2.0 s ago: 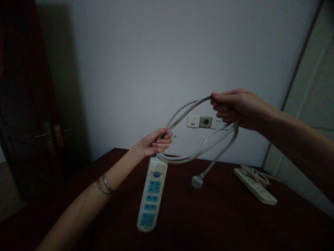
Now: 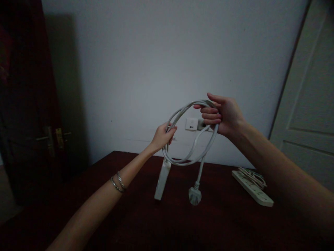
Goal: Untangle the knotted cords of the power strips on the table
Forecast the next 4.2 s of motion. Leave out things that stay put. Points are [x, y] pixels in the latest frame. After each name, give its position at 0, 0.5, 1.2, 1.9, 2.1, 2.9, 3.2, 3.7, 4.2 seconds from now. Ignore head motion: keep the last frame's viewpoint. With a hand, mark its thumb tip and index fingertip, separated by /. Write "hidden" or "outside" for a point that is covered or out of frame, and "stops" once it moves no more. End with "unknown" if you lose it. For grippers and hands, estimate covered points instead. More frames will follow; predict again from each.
power strip with blue sockets and grey cord: [163, 179] [176, 195] [189, 184] [182, 190] [190, 178] [182, 196] [174, 181] [173, 167] [168, 164]
left hand: [176, 128]/[174, 130] [180, 130]/[179, 134] [221, 146]/[220, 139] [198, 144]/[200, 140] [187, 143]/[191, 135] [196, 151]/[195, 157] [180, 145]/[179, 149] [166, 130]/[165, 134] [166, 126]/[166, 131]
right hand: [205, 95]/[199, 105] [203, 98]/[206, 104] [198, 72]/[201, 81] [210, 73]/[210, 81] [211, 70]/[211, 76] [198, 83]/[198, 87] [208, 94]/[209, 97] [209, 104]/[210, 107] [208, 113]/[212, 116]

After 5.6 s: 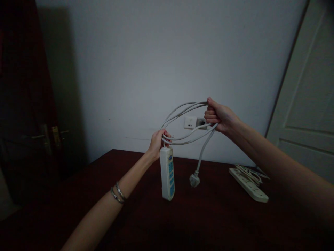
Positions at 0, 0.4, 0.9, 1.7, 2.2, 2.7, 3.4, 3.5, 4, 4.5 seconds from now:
power strip with blue sockets and grey cord: [168, 174] [163, 168] [166, 170] [182, 173] [171, 195] [164, 180] [157, 175] [165, 180] [160, 181] [143, 178]
left hand: [167, 130]/[166, 135] [171, 132]/[170, 138] [164, 125]/[164, 130] [172, 93]/[168, 86] [178, 83]/[175, 92] [177, 75]/[168, 89] [178, 84]/[170, 98] [175, 86]/[168, 99] [166, 84]/[162, 99] [166, 88]/[161, 98]
right hand: [207, 98]/[214, 109] [209, 92]/[213, 101] [208, 110]/[211, 118] [186, 71]/[196, 72] [185, 82]/[196, 86] [192, 114]/[185, 125] [177, 127]/[181, 120] [179, 126]/[177, 124] [185, 125]/[188, 133] [199, 139]/[200, 145]

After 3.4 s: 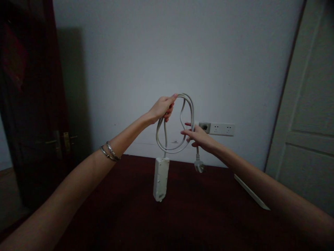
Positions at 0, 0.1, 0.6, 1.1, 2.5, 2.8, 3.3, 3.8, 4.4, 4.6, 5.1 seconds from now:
power strip with blue sockets and grey cord: [161, 179] [168, 183] [164, 185] [148, 181] [174, 207] [154, 186] [156, 198] [161, 217] [161, 173] [157, 169] [177, 186]
left hand: [179, 94]/[172, 106] [176, 95]/[171, 107] [169, 94]/[165, 107] [169, 97]/[164, 106] [171, 96]/[170, 108] [173, 100]/[171, 112] [180, 108]/[174, 118] [173, 124]/[165, 127] [172, 113]/[169, 115] [176, 116]/[173, 114] [190, 127]/[185, 124]
right hand: [180, 132]/[183, 125] [181, 132]/[180, 130] [187, 130]/[191, 138] [200, 145]/[202, 150] [193, 146]/[188, 142] [192, 156]/[185, 154] [196, 125]/[198, 132] [211, 93]/[216, 106] [220, 122]/[222, 126] [205, 150]/[208, 152] [179, 173]/[175, 180]

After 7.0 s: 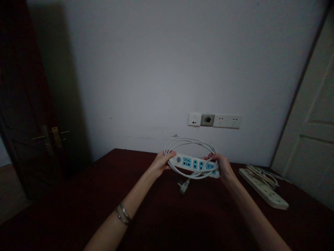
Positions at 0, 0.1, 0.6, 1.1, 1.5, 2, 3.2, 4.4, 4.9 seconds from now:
power strip with blue sockets and grey cord: [194, 165] [190, 162] [186, 153] [187, 150] [189, 151] [196, 167] [289, 217] outside outside
left hand: [176, 153]/[175, 155] [174, 152]/[172, 154] [170, 150]/[169, 151] [168, 151]/[170, 152] [172, 153]/[173, 154] [206, 201]/[208, 188] [268, 212]/[257, 207] outside/[331, 232] unknown
right hand: [211, 157]/[210, 158] [207, 155]/[207, 158] [206, 152]/[208, 157] [207, 149]/[206, 150] [205, 150]/[207, 148] [207, 144]/[207, 144] [251, 184]/[260, 192] unknown

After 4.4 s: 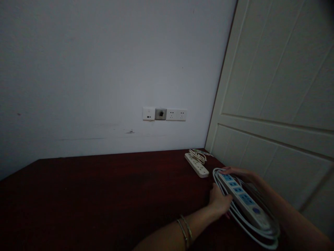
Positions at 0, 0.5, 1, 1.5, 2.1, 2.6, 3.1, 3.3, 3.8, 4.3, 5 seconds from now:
power strip with blue sockets and grey cord: [243, 199] [240, 196] [238, 193] [218, 203] stops
white power strip with bundled cream cord: [197, 165] [197, 165] [197, 165] [197, 165] [197, 165] [197, 165] [197, 165] [197, 165] [194, 165] [193, 164] [130, 177]

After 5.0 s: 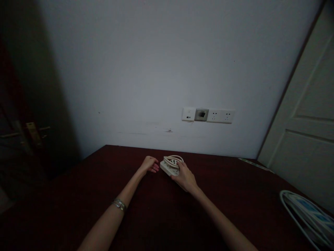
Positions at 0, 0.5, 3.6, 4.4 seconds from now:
power strip with blue sockets and grey cord: [314, 213] [314, 213] hidden [209, 177]

